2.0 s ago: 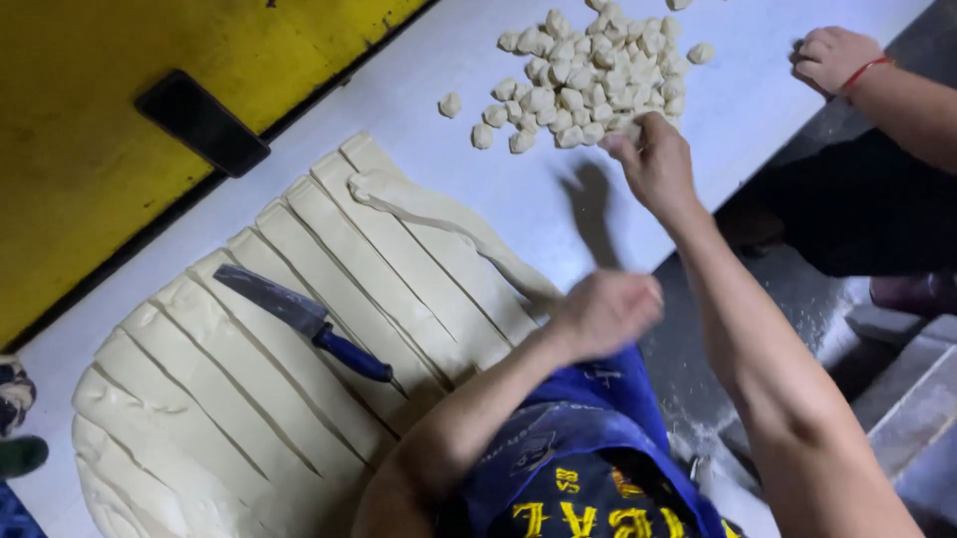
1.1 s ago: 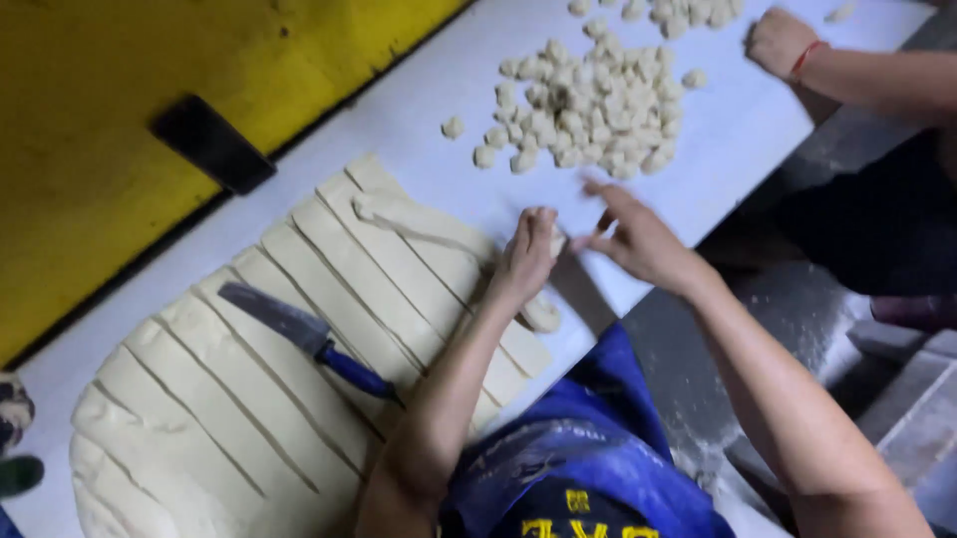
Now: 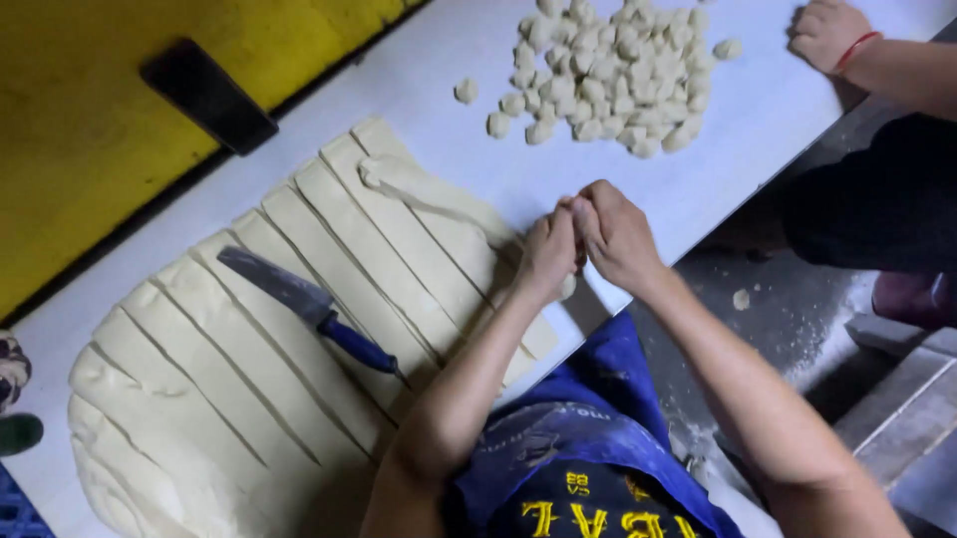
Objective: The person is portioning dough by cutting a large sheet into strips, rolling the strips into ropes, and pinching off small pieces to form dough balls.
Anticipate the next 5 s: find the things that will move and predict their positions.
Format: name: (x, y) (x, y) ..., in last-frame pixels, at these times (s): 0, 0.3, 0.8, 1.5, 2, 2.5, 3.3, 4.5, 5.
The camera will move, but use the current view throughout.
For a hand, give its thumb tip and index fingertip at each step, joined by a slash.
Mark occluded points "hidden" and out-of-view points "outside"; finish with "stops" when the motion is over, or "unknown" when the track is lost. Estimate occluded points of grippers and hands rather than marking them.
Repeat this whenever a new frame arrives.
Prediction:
rolled dough rope: (481, 214) (493, 219) (480, 213) (476, 204) (474, 209) (471, 208) (457, 210) (446, 202) (450, 200)
left hand: (566, 196)/(581, 245) (599, 223)/(596, 217) (580, 193)/(593, 237) (551, 189)/(575, 231) (541, 182)/(564, 195) (572, 206)/(578, 238) (542, 187)/(558, 231) (502, 174)/(520, 182) (569, 199)/(567, 238)
right hand: (579, 200)/(578, 202) (626, 176)/(662, 103) (602, 195)/(587, 203) (561, 215)/(562, 179) (590, 202)/(597, 140) (583, 170)/(585, 189) (563, 184)/(554, 194) (548, 199)/(549, 139) (550, 157)/(558, 175)

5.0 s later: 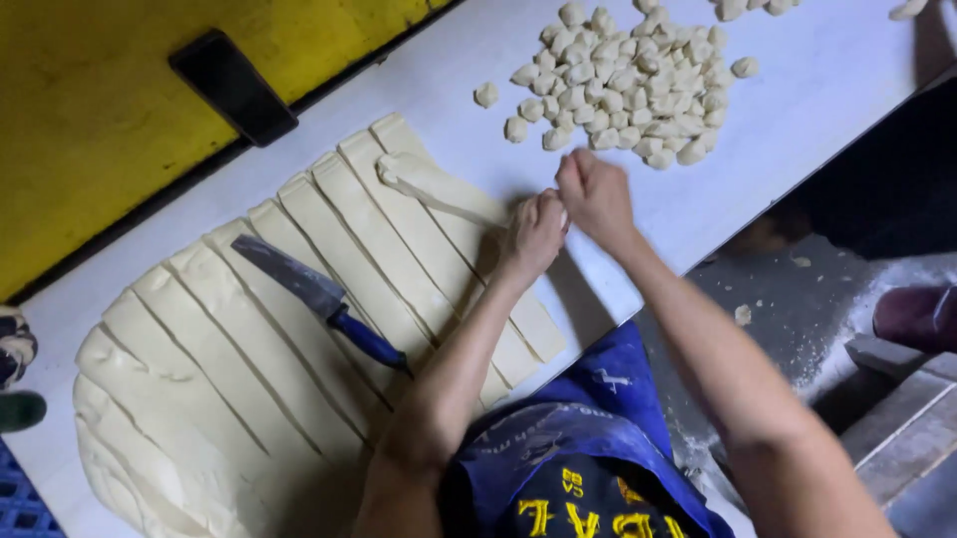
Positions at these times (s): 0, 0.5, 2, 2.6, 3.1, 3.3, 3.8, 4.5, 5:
rolled dough rope: (464, 196) (458, 187) (465, 211) (523, 215) (610, 237) (598, 203) (616, 229) (603, 240) (565, 249)
left hand: (582, 200)/(577, 240) (537, 181)/(556, 215) (413, 158)/(365, 133) (452, 158)/(464, 188) (591, 232)/(579, 192) (594, 170)/(578, 155) (578, 239)/(563, 212) (569, 253)/(560, 229) (533, 258)/(511, 251)
right hand: (564, 158)/(571, 177) (540, 199)/(546, 173) (527, 251)/(538, 213) (605, 236)/(594, 211) (595, 233)/(596, 206) (596, 176)/(604, 172) (584, 254)/(577, 211) (613, 258)/(622, 221) (577, 238)/(582, 213)

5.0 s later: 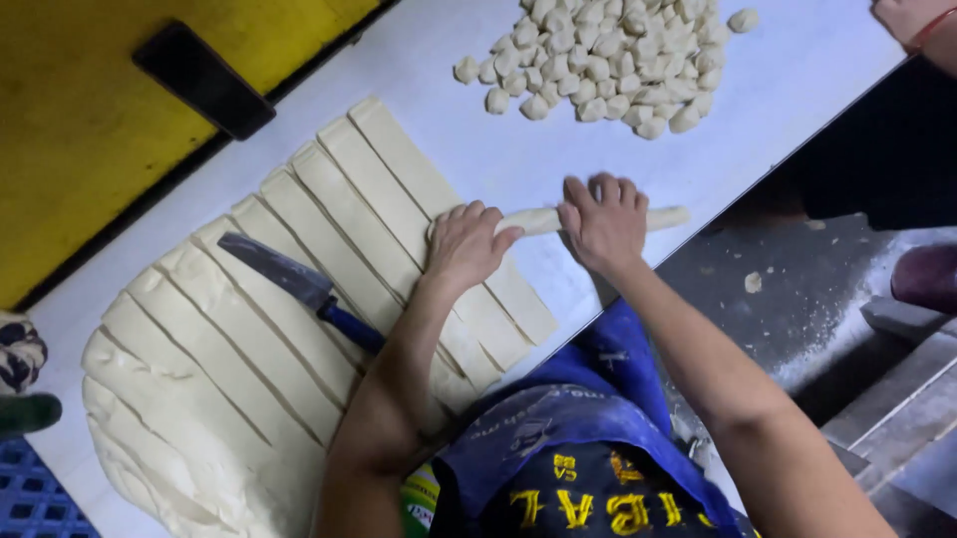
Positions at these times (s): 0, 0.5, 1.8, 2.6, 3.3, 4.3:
rolled dough rope: (550, 221) (558, 257) (506, 274) (496, 269) (507, 272) (517, 284)
left hand: (516, 232)/(494, 227) (516, 292)/(500, 263) (578, 231)/(591, 280) (562, 206)/(572, 198) (651, 294)/(623, 316) (569, 208)/(570, 211)
right hand: (562, 209)/(568, 182) (629, 251)/(625, 204) (598, 237)/(591, 241) (556, 284)/(561, 250) (606, 96)/(632, 107) (589, 198)/(591, 138)

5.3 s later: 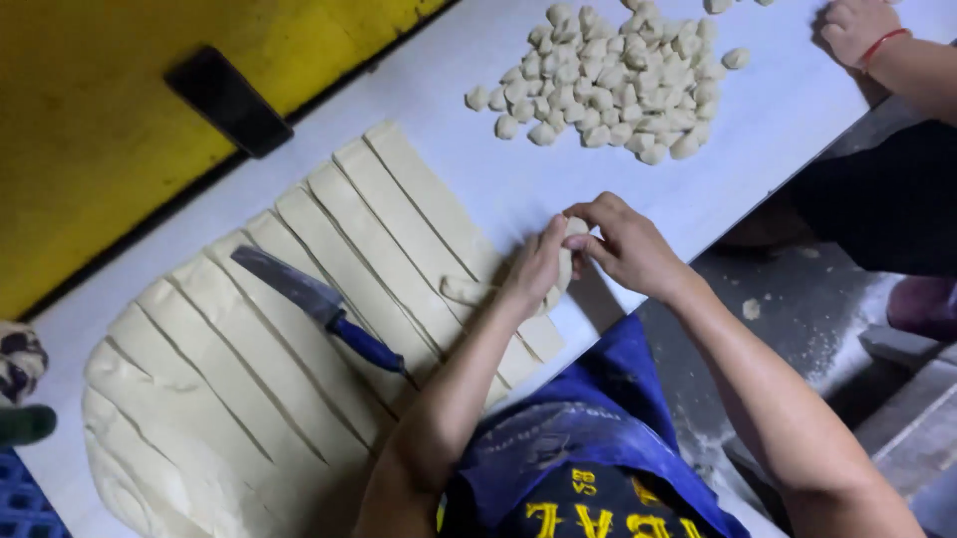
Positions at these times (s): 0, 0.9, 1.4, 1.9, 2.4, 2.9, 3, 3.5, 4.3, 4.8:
rolled dough rope: (547, 287) (495, 298) (548, 285) (520, 288) (566, 279) (546, 298) (566, 284) (539, 297) (536, 297) (564, 296)
left hand: (558, 219)/(583, 245) (562, 219)/(575, 257) (563, 179)/(548, 195) (627, 297)/(614, 311) (567, 211)/(589, 249) (591, 219)/(607, 232) (582, 200)/(599, 221) (648, 308)/(630, 321) (638, 276)/(635, 279) (569, 212)/(583, 260)
right hand: (567, 239)/(568, 211) (570, 210)/(568, 217) (557, 257)/(551, 213) (604, 139)/(618, 157) (573, 232)/(571, 214) (566, 252)/(570, 180) (570, 258)/(568, 222) (598, 134)/(613, 147) (619, 131)/(644, 118) (581, 221)/(580, 216)

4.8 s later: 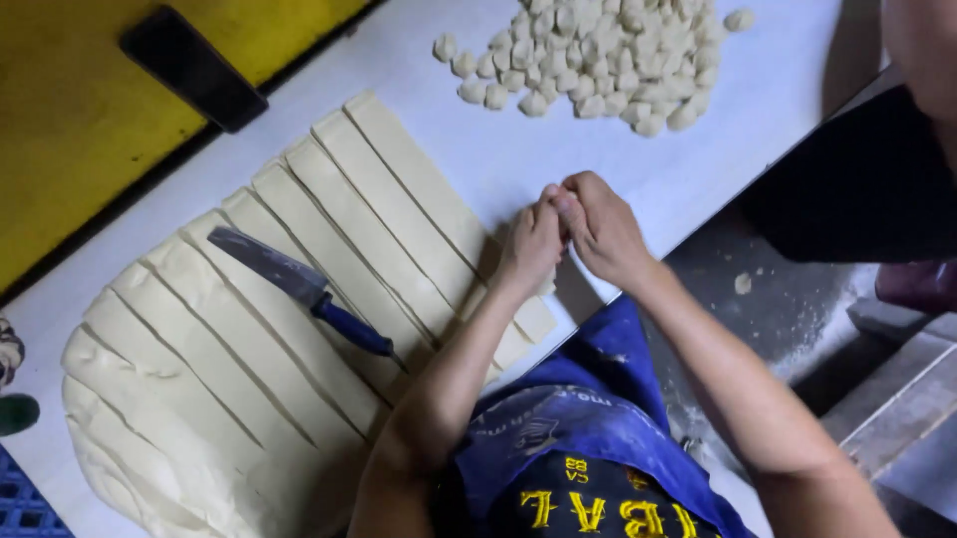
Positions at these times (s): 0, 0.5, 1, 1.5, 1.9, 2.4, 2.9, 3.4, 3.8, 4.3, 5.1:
rolled dough rope: (547, 272) (543, 260) (555, 275) (569, 203) (572, 246) (575, 234) (606, 212) (587, 221) (597, 246) (567, 236) hidden
left hand: (550, 185)/(567, 234) (540, 179)/(549, 180) (586, 207)/(586, 227) (553, 187)/(573, 223) (573, 191)/(579, 231) (585, 170)/(578, 182) (614, 189)/(605, 220) (573, 190)/(591, 219) (593, 202)/(600, 251) (556, 192)/(571, 191) (590, 227)/(621, 272)
right hand: (562, 194)/(563, 189) (547, 250)/(533, 201) (588, 145)/(602, 168) (565, 207)/(568, 177) (593, 176)/(586, 201) (569, 237)/(573, 202) (631, 138)/(626, 162) (578, 236)/(582, 199) (624, 205)/(599, 213) (584, 255)/(601, 175) (612, 250)/(600, 251)

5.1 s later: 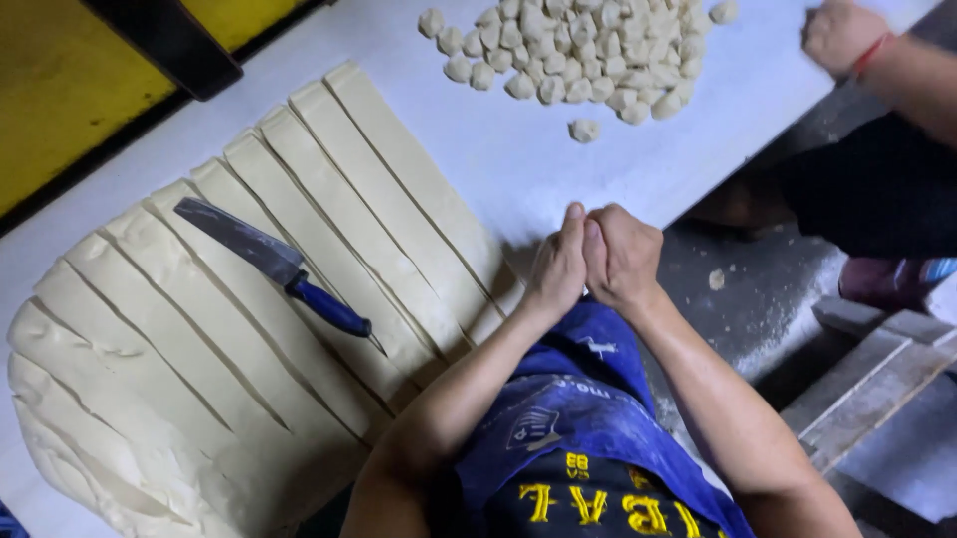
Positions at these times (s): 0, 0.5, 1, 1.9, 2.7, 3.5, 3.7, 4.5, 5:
long cut dough strip: (431, 190) (431, 190) (431, 190) (422, 195) (441, 150) (495, 178) (497, 176) (444, 231) (452, 255)
left hand: (573, 201)/(602, 250) (626, 228)/(630, 266) (525, 260)/(528, 296) (369, 37)/(398, 52) (207, 142)/(242, 55) (577, 148)/(565, 118) (586, 141)/(561, 109) (492, 247)/(467, 241) (587, 230)/(571, 194)
right hand: (594, 225)/(582, 227) (594, 134)/(607, 152) (612, 19)/(595, 32) (388, 93)/(362, 20) (554, 304)/(538, 234) (589, 158)/(593, 142) (598, 178)/(606, 149) (561, 129)/(575, 118) (594, 225)/(602, 191)

